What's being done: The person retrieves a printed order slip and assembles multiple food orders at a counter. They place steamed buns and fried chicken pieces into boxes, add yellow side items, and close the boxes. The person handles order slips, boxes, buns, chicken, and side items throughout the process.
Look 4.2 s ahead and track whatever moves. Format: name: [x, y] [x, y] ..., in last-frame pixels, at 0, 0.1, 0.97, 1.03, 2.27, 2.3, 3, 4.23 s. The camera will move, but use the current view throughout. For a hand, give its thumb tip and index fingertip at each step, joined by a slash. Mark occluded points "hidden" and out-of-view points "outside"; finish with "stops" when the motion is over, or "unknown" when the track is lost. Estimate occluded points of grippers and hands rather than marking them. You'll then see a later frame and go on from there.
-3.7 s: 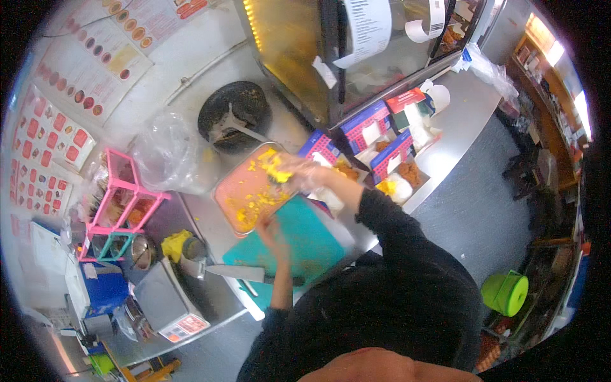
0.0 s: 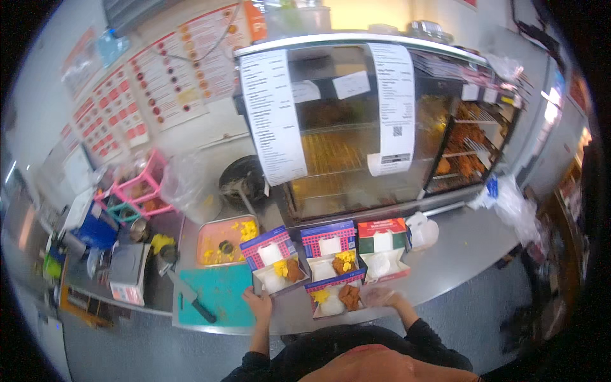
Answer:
purple meal box with rice, chicken and egg: [336, 295] [337, 295] [407, 285] [417, 284] [480, 239] stops
purple meal box with rice, chicken and egg: [274, 262] [275, 263] [275, 263] [275, 263] [277, 283] [276, 285] [266, 286] [254, 282]
purple meal box with rice, chicken and egg: [331, 252] [331, 252] [331, 252] [331, 252] [337, 253] [337, 253] [337, 252] [310, 289]
portion of scrambled egg: [281, 268] [281, 269] [281, 269] [281, 269] [286, 286] [286, 288] [276, 289] [258, 284]
left hand: [264, 291]/[254, 284] [272, 300]/[264, 295] [328, 300]/[328, 297] [325, 297]/[324, 293] [269, 310]/[266, 306] [272, 312]/[269, 306] [251, 316]/[254, 304] [228, 313]/[238, 300]
right hand: [367, 298]/[369, 297] [360, 301]/[362, 301] [426, 291]/[424, 284] [443, 288]/[439, 283] [355, 258]/[359, 253] [355, 259]/[360, 252] [357, 257]/[360, 251] [332, 301]/[333, 287]

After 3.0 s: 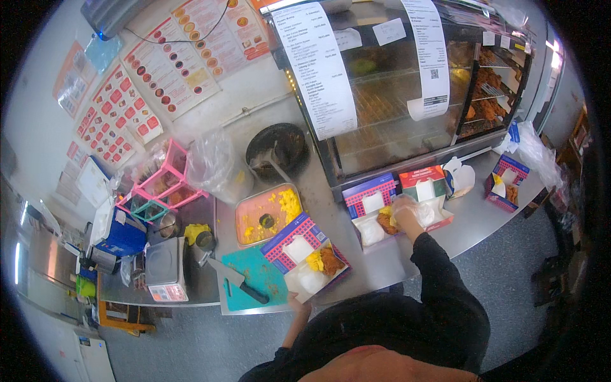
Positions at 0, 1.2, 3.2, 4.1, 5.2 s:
purple meal box with rice, chicken and egg: [306, 259] [296, 255] [524, 196] stops
purple meal box with rice, chicken and egg: [374, 212] [352, 254] [563, 197] stops
red and green meal box: [427, 198] [427, 198] [427, 198] [427, 198] [406, 234]
sliding glass warmer door with black handle: [376, 107] [376, 107] [376, 107] [357, 84] [488, 41]
sliding glass warmer door with black handle: hidden hidden [392, 52] [505, 29] [524, 34]
portion of scrambled egg: [316, 261] [300, 258] hidden hidden hidden
left hand: [295, 293]/[297, 280] [273, 294]/[281, 278] [290, 212]/[260, 206] [298, 187]/[260, 176] [389, 266]/[384, 237]
right hand: [394, 216]/[396, 208] [376, 264]/[374, 250] [471, 43]/[473, 20] [555, 78]/[556, 65] [273, 87]/[277, 79]

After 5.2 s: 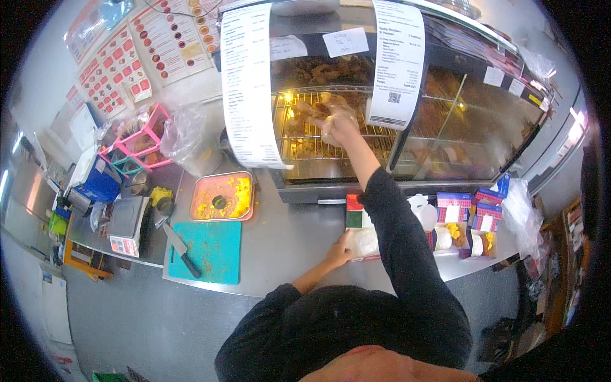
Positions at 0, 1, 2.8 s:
red and green meal box: [361, 232] [326, 232] [319, 228]
fried chicken piece: [311, 113] [313, 109] [327, 238]
left hand: [349, 250]/[348, 229] [315, 263]/[307, 243] [305, 262]/[298, 243]
right hand: [317, 108]/[317, 100] [306, 111]/[309, 105] [313, 241]/[315, 232]

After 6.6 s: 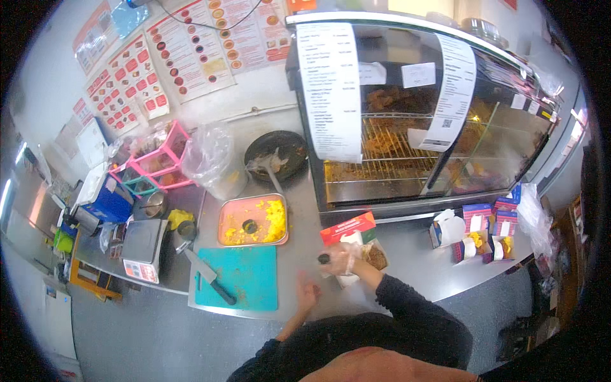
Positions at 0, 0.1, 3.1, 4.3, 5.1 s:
black-handled kitchen knife: [210, 277] [210, 277] [210, 277] [210, 277] [224, 275]
clear packet of red sauce: hidden hidden [304, 251] [289, 284] [242, 191]
left hand: [316, 279]/[306, 268] [308, 285]/[298, 275] [215, 160]/[216, 159] [274, 272]/[273, 272] [245, 288]/[248, 278]
right hand: [325, 264]/[326, 256] [313, 264]/[314, 257] [302, 252]/[301, 254] [288, 288]/[286, 281] [253, 193]/[247, 190]

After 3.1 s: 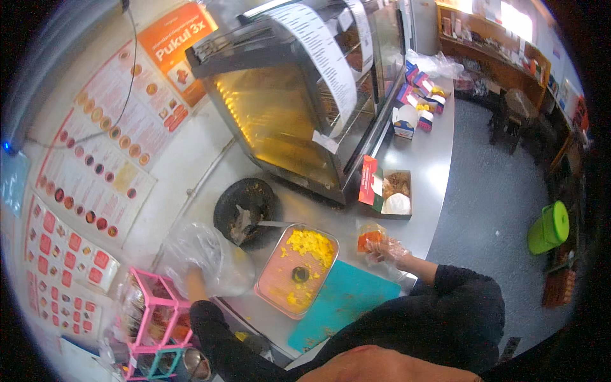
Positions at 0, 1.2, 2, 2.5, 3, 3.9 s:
black-handled kitchen knife: [333, 351] [333, 351] [332, 341] [342, 288] stops
clear packet of red sauce: [370, 240] [396, 274] [268, 259] [388, 182] [391, 187] [391, 187]
left hand: [197, 270]/[197, 269] [379, 281]/[376, 283] [358, 326]/[351, 318] [373, 273]/[361, 261] [296, 305]/[285, 308] [285, 295]/[285, 298]
right hand: [370, 243]/[368, 247] [398, 277]/[387, 277] [278, 250]/[267, 255] [390, 184]/[384, 185] [308, 255]/[303, 251] [322, 257]/[320, 254]

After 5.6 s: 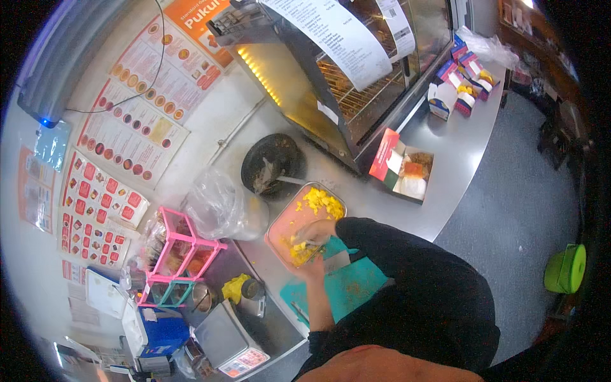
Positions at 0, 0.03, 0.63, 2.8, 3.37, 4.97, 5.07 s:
red and green meal box: [402, 167] [402, 167] [402, 167] [401, 166] [410, 156] [421, 162] [421, 162]
small metal portion cup: [311, 245] [311, 243] [413, 158] [303, 245] stops
portion of scrambled egg: [302, 252] [302, 251] hidden [412, 172] [412, 172] hidden hidden
left hand: [284, 257]/[293, 241] [285, 259]/[294, 245] [367, 223]/[355, 222] [399, 183]/[372, 183] [389, 172]/[362, 167] [434, 197]/[422, 187] [435, 196]/[422, 186]
right hand: [302, 244]/[292, 244] [300, 238]/[293, 238] [410, 168]/[409, 157] [392, 153]/[394, 132] [409, 135]/[403, 120] [421, 184]/[404, 168] [421, 183]/[404, 166]

